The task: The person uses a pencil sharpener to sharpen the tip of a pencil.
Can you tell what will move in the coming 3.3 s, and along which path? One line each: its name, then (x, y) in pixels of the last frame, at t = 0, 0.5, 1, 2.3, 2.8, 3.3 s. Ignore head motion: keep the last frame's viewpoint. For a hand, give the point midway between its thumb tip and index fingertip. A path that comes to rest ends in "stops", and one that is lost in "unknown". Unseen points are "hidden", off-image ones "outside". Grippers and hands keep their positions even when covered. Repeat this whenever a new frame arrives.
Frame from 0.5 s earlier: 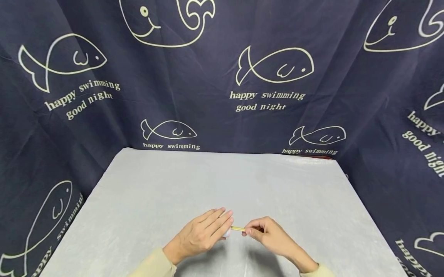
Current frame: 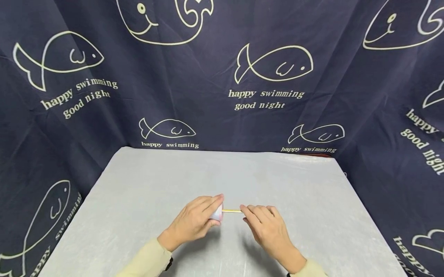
light blue and pink pencil sharpener: (216, 213) (219, 221) (217, 219) (215, 218) (220, 226) hidden
yellow pencil: (236, 212) (236, 220) (236, 218) (234, 217) (235, 225) (237, 224)
left hand: (227, 211) (230, 220) (226, 217) (226, 217) (229, 224) (226, 219)
right hand: (246, 214) (243, 222) (244, 218) (244, 217) (243, 229) (249, 230)

